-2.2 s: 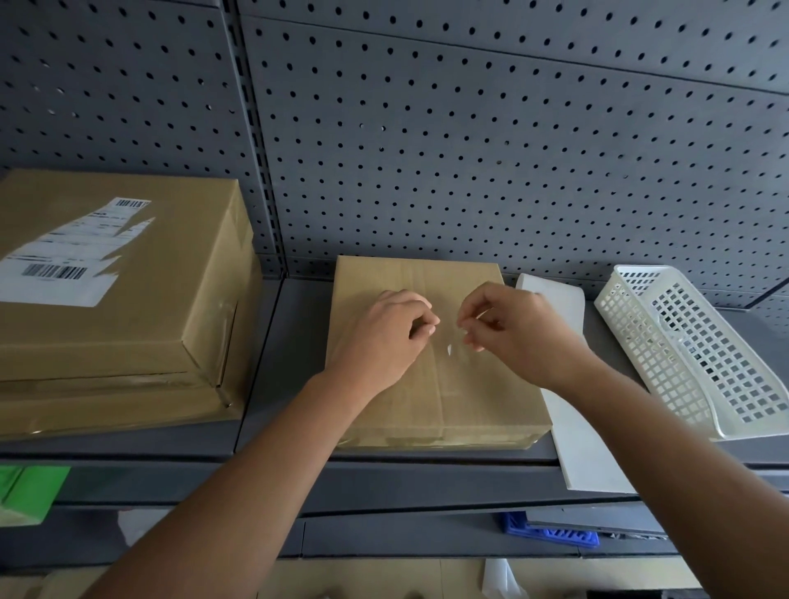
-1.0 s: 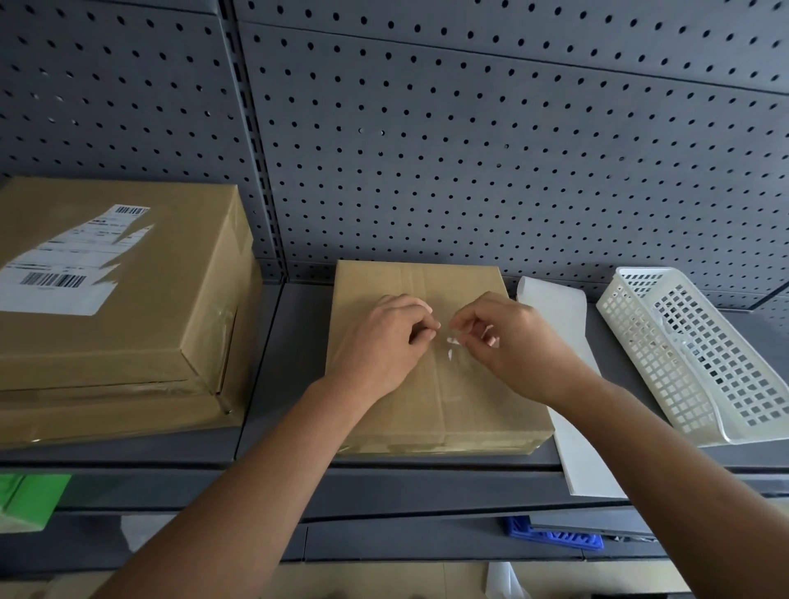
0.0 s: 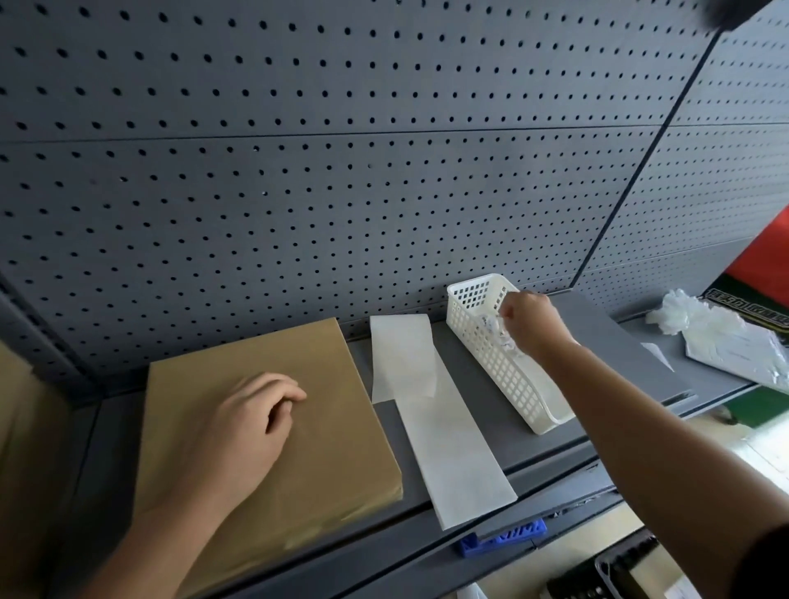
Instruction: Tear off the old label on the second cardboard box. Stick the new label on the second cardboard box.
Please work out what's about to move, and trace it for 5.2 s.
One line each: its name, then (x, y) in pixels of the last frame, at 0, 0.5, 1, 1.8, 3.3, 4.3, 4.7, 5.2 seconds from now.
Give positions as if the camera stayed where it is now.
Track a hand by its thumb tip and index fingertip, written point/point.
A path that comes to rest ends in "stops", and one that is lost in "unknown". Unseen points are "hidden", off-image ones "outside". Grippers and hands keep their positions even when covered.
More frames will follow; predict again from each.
white shipping label: hidden hidden hidden hidden (444, 418) (448, 415) (454, 419) (456, 388)
long white label backing strip: (436, 417) (436, 417) (436, 417) (438, 413) (449, 444) stops
left hand: (285, 406)/(304, 402) (288, 404)/(308, 402) (287, 404)/(308, 399) (271, 417)/(288, 406) (419, 374)/(423, 372) (426, 374)/(431, 367) (432, 380)/(436, 367) (434, 389)/(431, 376)
right hand: (523, 317)/(504, 319) (510, 338)/(504, 344) (518, 328)/(512, 337) (421, 324)/(415, 312) (443, 372)/(435, 371) (439, 358)/(433, 362) (432, 363)/(432, 366) (448, 339)/(446, 345)

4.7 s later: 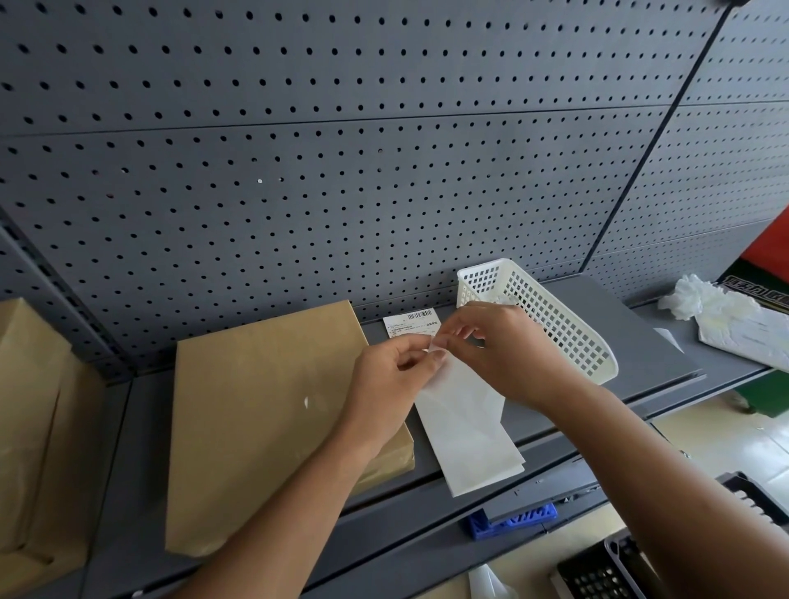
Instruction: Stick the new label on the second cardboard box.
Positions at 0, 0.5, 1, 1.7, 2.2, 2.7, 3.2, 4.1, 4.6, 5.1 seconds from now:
white shipping label: (461, 389) (463, 361) (470, 368) (489, 307) (509, 273) (502, 221) (384, 311) (285, 357) (277, 378) (281, 394)
long white label backing strip: (459, 415) (463, 415) (471, 416) (483, 410) (493, 400) (477, 420) (438, 420) stops
left hand: (441, 353)/(444, 342) (442, 362)/(439, 351) (452, 331)/(451, 343) (459, 369)/(445, 381) (446, 377)/(443, 379) (434, 385)/(432, 391) (352, 286)/(396, 312) (251, 354)/(273, 350) (243, 373)/(225, 360) (246, 384)/(232, 369)
right hand: (440, 336)/(440, 340) (455, 315)/(454, 320) (451, 321)/(450, 327) (507, 272)/(507, 276) (537, 220)/(532, 225) (535, 203)/(527, 204) (414, 321)/(404, 317) (320, 336)/(319, 355) (307, 364)/(309, 366) (311, 372)/(311, 346)

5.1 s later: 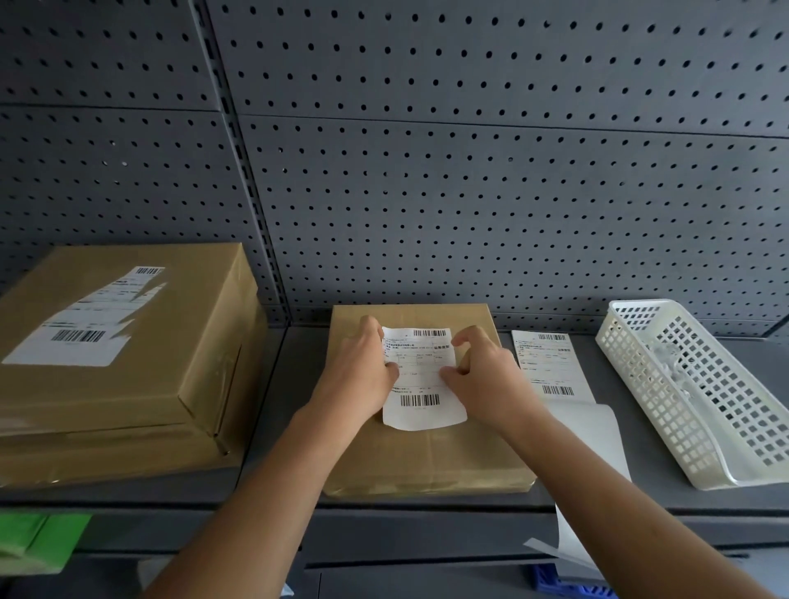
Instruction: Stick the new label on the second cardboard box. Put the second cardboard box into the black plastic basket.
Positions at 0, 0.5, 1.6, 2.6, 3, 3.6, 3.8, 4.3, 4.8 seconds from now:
flat brown cardboard box: (423, 398) (423, 398) (423, 398) (423, 398) (423, 398) (423, 398) (438, 397) (470, 359) (788, 417)
white shipping label: (422, 378) (423, 380) (418, 376) (433, 382) (433, 382) (433, 382) (437, 377) (473, 343) (788, 396)
left hand: (391, 359)/(383, 342) (404, 352)/(401, 313) (410, 381)/(409, 340) (385, 412)/(374, 360) (423, 453)/(423, 390) (362, 388)/(328, 354) (370, 387)/(365, 377) (397, 349)/(400, 330) (640, 366)/(638, 345)
right hand: (449, 365)/(452, 341) (448, 356)/(448, 337) (434, 384)/(423, 346) (448, 427)/(445, 378) (431, 463)/(425, 411) (509, 406)/(534, 358) (500, 394)/(516, 377) (558, 375)/(569, 353) outside

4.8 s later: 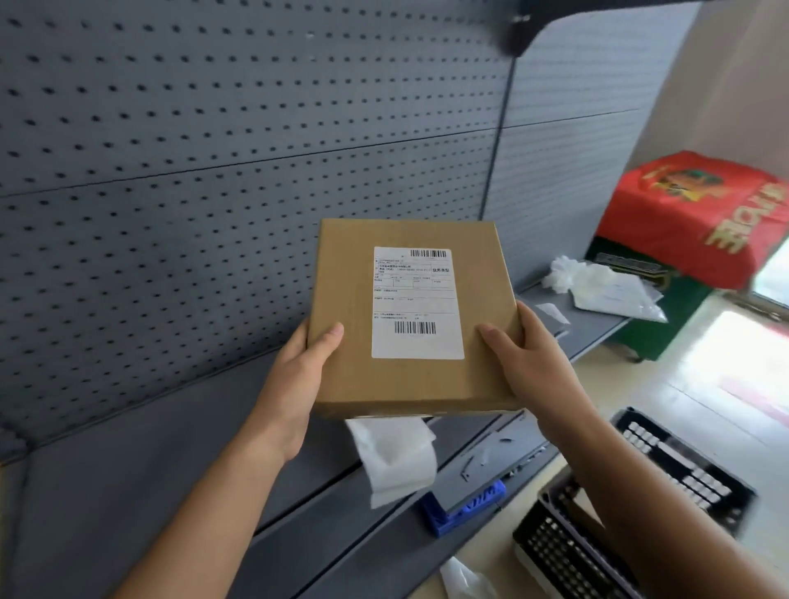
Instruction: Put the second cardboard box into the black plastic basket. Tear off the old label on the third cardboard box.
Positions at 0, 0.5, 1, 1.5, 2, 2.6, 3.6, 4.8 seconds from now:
flat brown cardboard box: (414, 315) (690, 325) outside (778, 423) (695, 471) (661, 496) (667, 486) hidden
white shipping label: (415, 303) (696, 315) outside (782, 418) (696, 467) (659, 492) (667, 486) hidden
left hand: (340, 322)/(343, 308) (619, 312)/(611, 309) (742, 342)/(742, 340) (717, 395)/(710, 391) (643, 451)/(630, 440) (613, 483)/(606, 463) (647, 458)/(641, 449) (459, 206)/(448, 206)
right hand: (489, 319)/(497, 296) outside outside outside (734, 507)/(751, 513) (693, 538)/(704, 537) (699, 501)/(699, 499) (569, 202)/(552, 194)

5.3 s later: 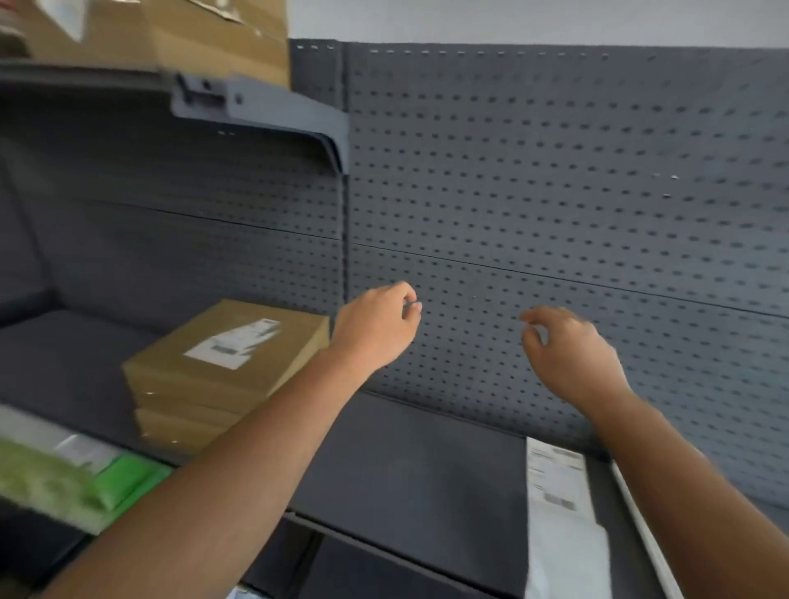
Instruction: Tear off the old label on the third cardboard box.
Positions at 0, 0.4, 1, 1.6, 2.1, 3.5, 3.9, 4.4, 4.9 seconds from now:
flat brown cardboard box: (228, 356) (228, 356) (218, 354) (264, 355) (410, 413) (417, 448) stops
torn white barcode label: (232, 343) (232, 343) (215, 343) (266, 340) (410, 401) (419, 445) stops
left hand: (406, 298)/(403, 298) (202, 302)/(207, 306) (138, 322)/(141, 335) (217, 333)/(215, 346) (353, 376)/(341, 390) (400, 405)/(411, 398) stops
right hand: (522, 319)/(515, 306) (364, 290)/(368, 272) (292, 335)/(313, 331) (336, 343)/(342, 344) (474, 397)/(474, 398) (443, 405)/(433, 401) (441, 399)/(430, 403) (444, 398)/(432, 402) (439, 403)/(432, 403)

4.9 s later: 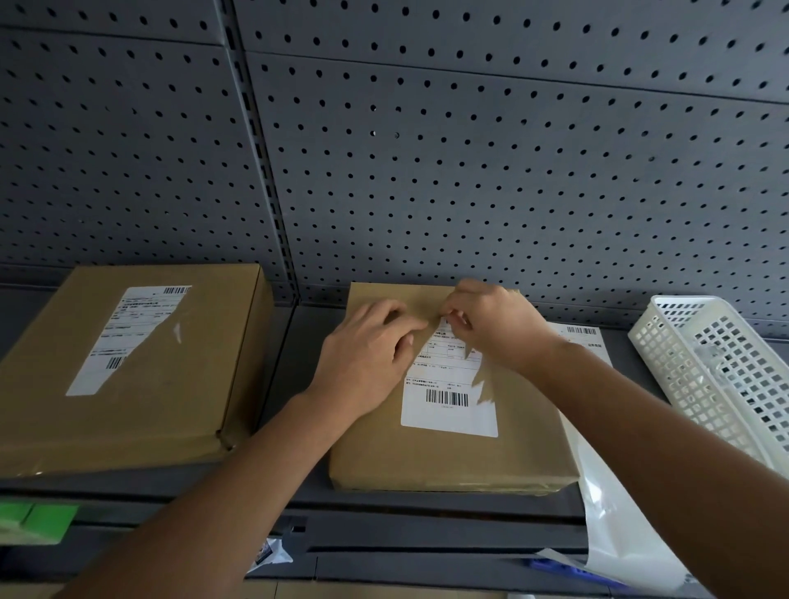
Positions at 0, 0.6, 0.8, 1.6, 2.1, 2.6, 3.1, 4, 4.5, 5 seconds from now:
torn white barcode label: (448, 382) (446, 383) (447, 383) (446, 390) (440, 403) (544, 454) (516, 364) (599, 347) (746, 339) (701, 355)
left hand: (406, 333)/(419, 321) (406, 333)/(419, 320) (407, 334)/(418, 322) (408, 332)/(417, 324) (404, 330)/(418, 324) (405, 332)/(417, 325) (411, 335)/(433, 326) (430, 349)/(434, 344) stops
right hand: (455, 315)/(444, 315) (455, 318)/(446, 308) (456, 321)/(456, 321) (464, 360)/(455, 359) (453, 391)/(451, 388) (566, 363)/(564, 384) (521, 330)/(491, 311) (597, 341)/(580, 323) (750, 357)/(749, 339) (708, 362)/(693, 369)

